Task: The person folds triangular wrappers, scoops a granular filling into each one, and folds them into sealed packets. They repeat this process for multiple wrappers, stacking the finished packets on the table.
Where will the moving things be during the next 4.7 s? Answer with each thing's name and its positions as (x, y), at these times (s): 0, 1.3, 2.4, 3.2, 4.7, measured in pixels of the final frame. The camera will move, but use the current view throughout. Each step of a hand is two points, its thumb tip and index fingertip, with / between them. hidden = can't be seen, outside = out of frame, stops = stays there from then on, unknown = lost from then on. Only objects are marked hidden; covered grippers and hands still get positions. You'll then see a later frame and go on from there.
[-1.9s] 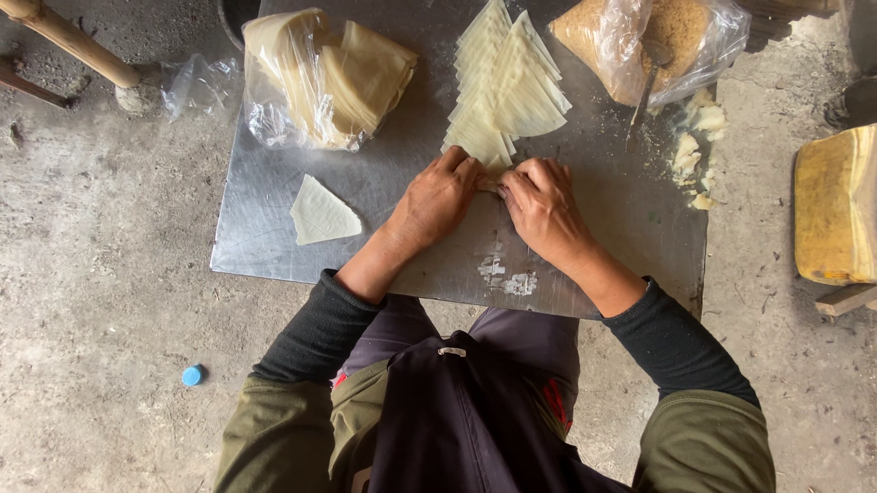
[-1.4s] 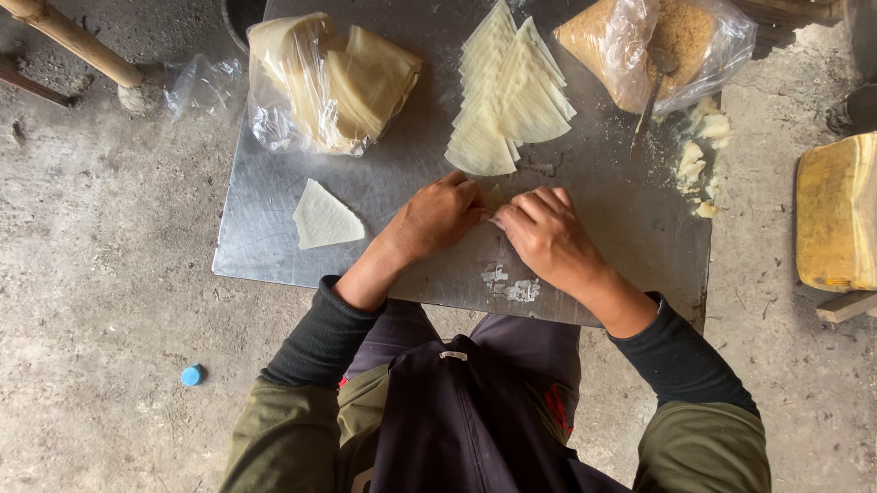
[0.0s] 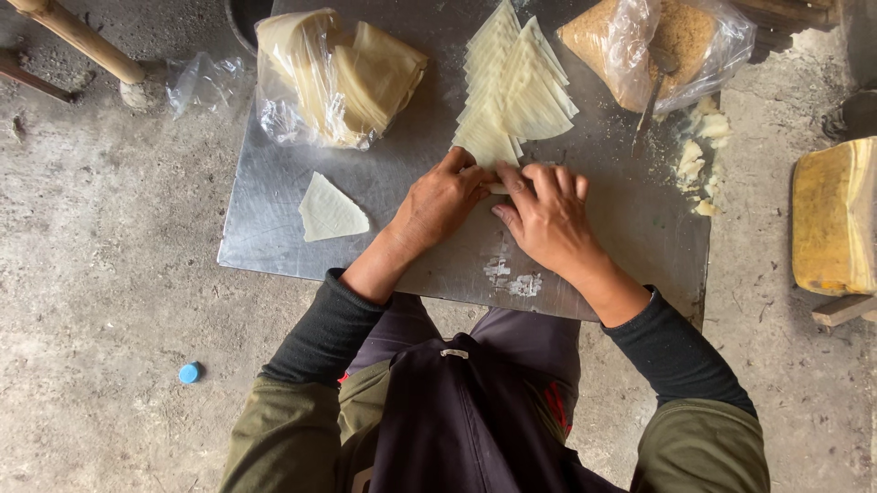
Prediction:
metal spoon: (654, 93) (654, 93) (654, 93) (654, 93) (723, 79)
pale pastry wrapper: (543, 111) (543, 111) (535, 116) (500, 179) (505, 189)
left hand: (487, 194)/(490, 172) (455, 159)/(447, 148) (464, 160)/(461, 145) (480, 176)/(469, 163) (482, 195)/(476, 168)
right hand: (496, 213)/(501, 169) (461, 363)/(454, 341) (549, 102)/(544, 101) (488, 219)/(488, 198) (773, 83)/(763, 85)

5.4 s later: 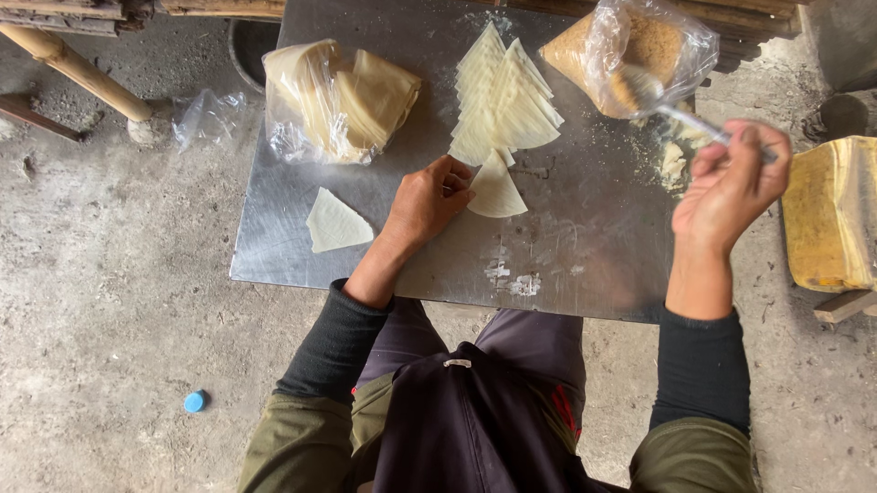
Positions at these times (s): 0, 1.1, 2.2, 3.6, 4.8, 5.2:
metal spoon: (685, 118) (558, 195) (624, 102) stops
left hand: (470, 193)/(463, 174) (466, 190)/(464, 175) (476, 194)/(474, 180) (480, 217)/(488, 190) (488, 194)/(485, 178) (489, 208)/(489, 191)
right hand: (745, 127)/(735, 136) (597, 219)/(590, 207) (528, 220)/(526, 196) (497, 214)/(492, 199) (505, 199)/(508, 188) (497, 209)/(503, 200)

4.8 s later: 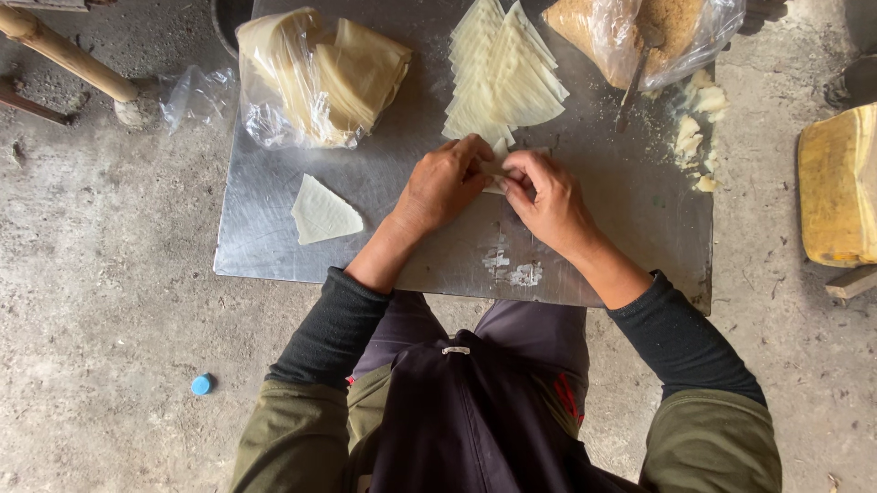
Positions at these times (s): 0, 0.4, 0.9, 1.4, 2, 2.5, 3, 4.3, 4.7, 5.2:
left hand: (486, 178)/(483, 160) (487, 193)/(487, 175) (488, 179)/(483, 167) (489, 182)/(484, 170) (486, 168)/(485, 163) (488, 166)/(485, 157) (486, 170)/(491, 157) (452, 127)/(443, 125) (454, 139)/(451, 132) (466, 155)/(464, 141)
right hand: (504, 183)/(508, 171) (496, 194)/(502, 185) (494, 189)/(500, 180) (496, 188)/(501, 176) (498, 178)/(503, 170) (501, 175)/(506, 166) (493, 201)/(499, 163) (457, 338)/(453, 326) (462, 363)/(453, 342) (515, 130)/(514, 113)

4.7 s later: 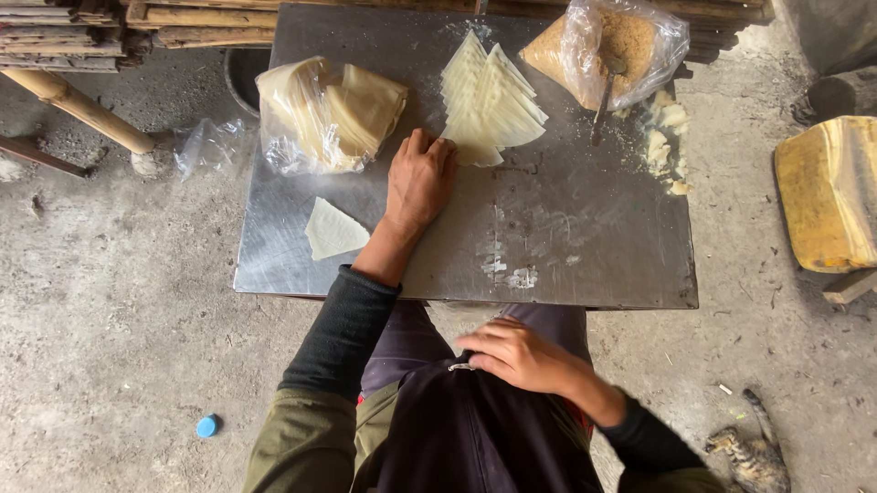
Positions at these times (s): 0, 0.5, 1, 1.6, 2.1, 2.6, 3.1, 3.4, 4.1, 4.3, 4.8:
metal spoon: (606, 95) (606, 95) (606, 95) (606, 95) (606, 95) (606, 95) (645, 58) (640, 68) (688, 87) (631, 129) (544, 192)
pale pastry wrapper: (518, 120) (508, 110) (521, 104) (554, 77) (488, 177) (491, 188) stops
left hand: (453, 154)/(450, 148) (464, 168)/(462, 156) (467, 166)/(463, 154) (464, 160)/(464, 148) (469, 180)/(460, 172) (463, 191)/(461, 182) stops
right hand: (471, 362)/(461, 341) (507, 145)/(505, 131) (546, 95)/(545, 93) (569, 50)/(566, 57) (490, 206)/(485, 197) (610, 149)/(617, 105) (660, 64)/(655, 52) (657, 71)/(650, 66) (736, 91)/(728, 94) (684, 137)/(681, 140) (585, 211)/(575, 201)

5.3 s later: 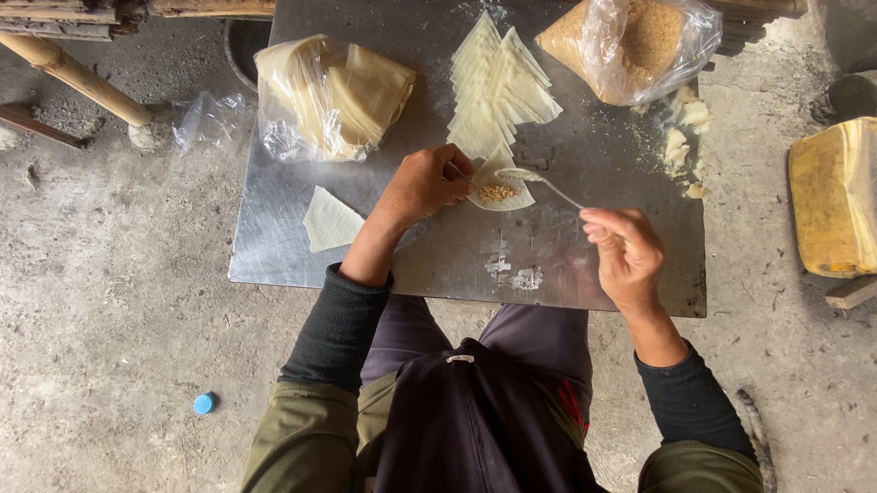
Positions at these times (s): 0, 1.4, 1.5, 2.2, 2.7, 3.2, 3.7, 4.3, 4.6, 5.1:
metal spoon: (558, 192) (623, 89) stops
left hand: (468, 189)/(467, 175) (482, 192)/(483, 175) (483, 192)/(484, 176) (488, 194)/(491, 188) (491, 214)/(494, 190) (490, 214)/(493, 189) (492, 201)/(495, 191) stops
right hand: (594, 225)/(589, 213) (532, 201)/(523, 192) (526, 201)/(518, 190) (505, 205)/(499, 194) (509, 208)/(503, 197) (511, 203)/(504, 192) (513, 202)/(510, 196) (502, 218)/(504, 207) (501, 208)/(507, 199) (502, 208)/(507, 200)

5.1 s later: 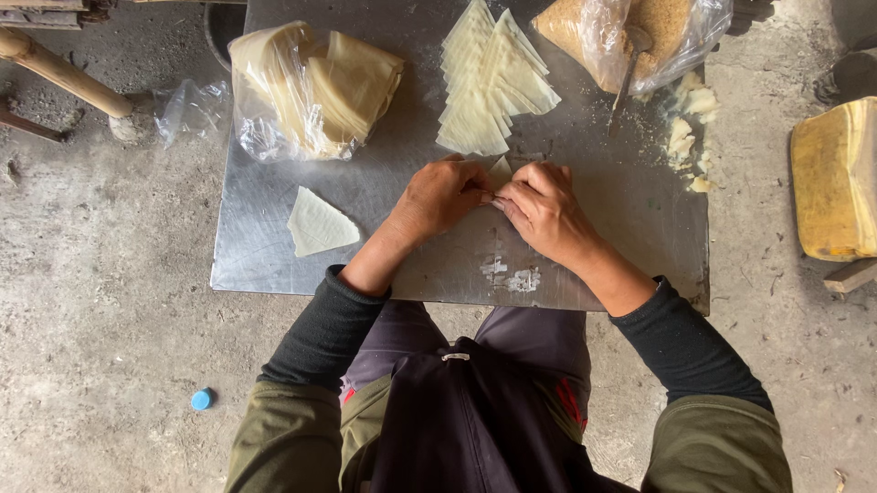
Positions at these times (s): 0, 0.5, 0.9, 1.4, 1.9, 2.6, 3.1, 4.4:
pale pastry wrapper: (493, 186) (494, 184) (493, 181) (496, 171) (496, 194) (499, 167) (513, 192) hidden
left hand: (488, 197)/(482, 188) (488, 186)/(481, 177) (484, 180)/(478, 169) (479, 174)/(479, 166) (489, 194)/(482, 188) (484, 175)/(491, 155) (481, 163)/(481, 150) (454, 139)/(441, 114)
right hand: (496, 205)/(502, 197) (496, 198)/(502, 189) (499, 193)/(504, 183) (504, 187)/(506, 176) (502, 210)/(506, 195) (495, 194)/(503, 139) (520, 202)/(525, 183) (467, 187)/(481, 158)

